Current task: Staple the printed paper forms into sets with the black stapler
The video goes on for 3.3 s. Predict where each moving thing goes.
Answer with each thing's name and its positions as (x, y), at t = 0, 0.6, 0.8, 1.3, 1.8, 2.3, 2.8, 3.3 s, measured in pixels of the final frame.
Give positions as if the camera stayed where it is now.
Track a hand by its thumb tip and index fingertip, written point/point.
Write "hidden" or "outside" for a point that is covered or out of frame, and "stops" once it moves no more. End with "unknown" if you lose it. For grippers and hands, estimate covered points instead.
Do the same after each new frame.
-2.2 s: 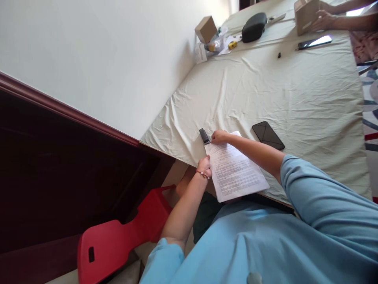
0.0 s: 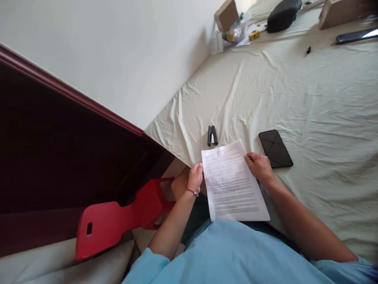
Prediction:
stack of printed paper forms: (233, 182) (234, 183) (235, 183) (233, 180) (228, 169) (231, 172) (232, 173) (231, 180)
left hand: (202, 162)/(204, 165) (220, 135)/(210, 129) (213, 130)/(208, 133) (199, 132)/(201, 138) (210, 179)/(212, 173) (216, 185)/(219, 184) (215, 198)/(225, 207) (219, 202)/(223, 207)
right hand: (245, 156)/(243, 159) (245, 156)/(243, 159) (246, 156)/(243, 159) (244, 154)/(242, 157) (248, 151)/(247, 153) (248, 151)/(249, 153) (246, 151)/(249, 155) (244, 153)/(246, 156)

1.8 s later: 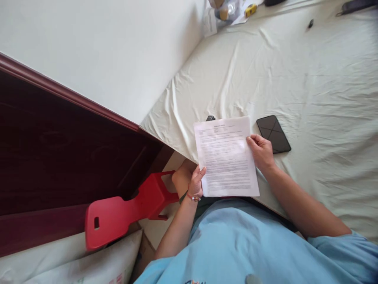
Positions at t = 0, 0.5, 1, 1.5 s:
stack of printed paper forms: (226, 158) (229, 160) (231, 161) (230, 168)
left hand: (208, 168)/(210, 162) (215, 174)/(218, 173) (215, 187)/(224, 194) (218, 190)/(223, 195)

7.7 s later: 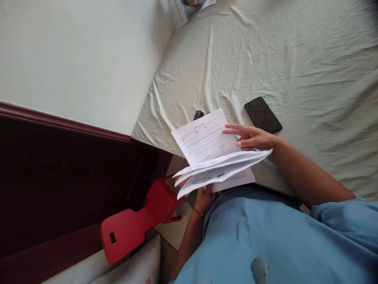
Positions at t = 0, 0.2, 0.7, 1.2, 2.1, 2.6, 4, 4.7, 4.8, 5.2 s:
stack of printed paper forms: (214, 155) (213, 153) (212, 154) (213, 152) (224, 154) (234, 164) (222, 160) (223, 162) (225, 162) (228, 161)
black stapler: (198, 115) (198, 115) (198, 115) (198, 115) (198, 115) (198, 115) (198, 115) (196, 122) (198, 123) (200, 123)
left hand: (212, 179)/(215, 187) (212, 179)/(217, 189) (211, 179)/(215, 181) (212, 181)/(217, 190) (201, 151)/(203, 149) (214, 155)/(218, 152) (199, 147)/(201, 146) (202, 148)/(201, 151) (203, 149)/(202, 151) (205, 149)/(205, 152)
right hand: (238, 146)/(224, 127) (241, 147)/(224, 127) (244, 134)/(226, 135) (231, 135)/(230, 126) (228, 139)/(227, 131) (211, 136)/(206, 135) (201, 130)/(202, 130) (190, 126)/(193, 114) (191, 126)/(193, 114) (194, 129)/(195, 116)

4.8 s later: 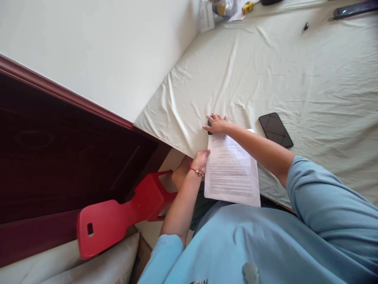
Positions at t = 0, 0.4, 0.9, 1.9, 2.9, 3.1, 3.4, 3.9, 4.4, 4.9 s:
stack of printed paper forms: (232, 168) (235, 168) (235, 176) (228, 172) (224, 168) (225, 169) stops
left hand: (213, 151)/(211, 153) (214, 152)/(213, 154) (211, 162)/(212, 164) (219, 187)/(222, 186) (218, 185)/(221, 183) (218, 185)/(219, 183) (217, 186)/(219, 183) (219, 186)/(219, 185) stops
right hand: (203, 126)/(207, 115) (207, 129)/(208, 117) (238, 133)/(241, 120) (264, 132)/(283, 120) (289, 134)/(292, 127) (291, 135)/(284, 133) (269, 145)/(267, 138) (296, 133)/(292, 134) (279, 141)/(276, 140) (272, 144)/(269, 142)

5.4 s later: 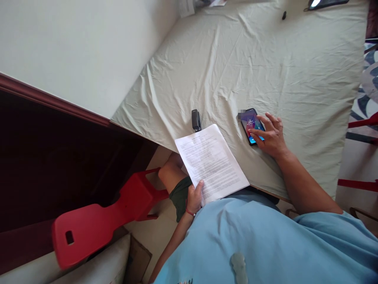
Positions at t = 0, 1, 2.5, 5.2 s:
stack of printed paper forms: (211, 163) (212, 163) (219, 165) (217, 162)
right hand: (251, 135)/(249, 133) (250, 138)/(266, 113) (237, 149)/(240, 146) (238, 148)/(239, 148)

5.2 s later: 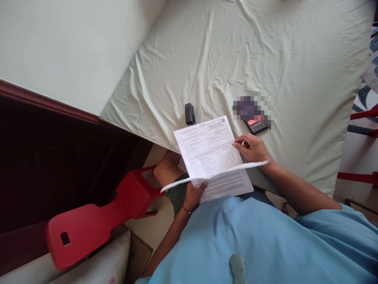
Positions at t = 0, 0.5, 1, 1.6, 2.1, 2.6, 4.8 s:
left hand: (205, 180)/(205, 177) (210, 184)/(211, 177) (211, 186)/(211, 179) unknown
right hand: (235, 144)/(235, 144) (240, 144)/(239, 143) (238, 144)/(240, 144) (243, 171)/(239, 170) (240, 137)/(241, 138) (241, 142)/(240, 139) (237, 147)/(236, 145)

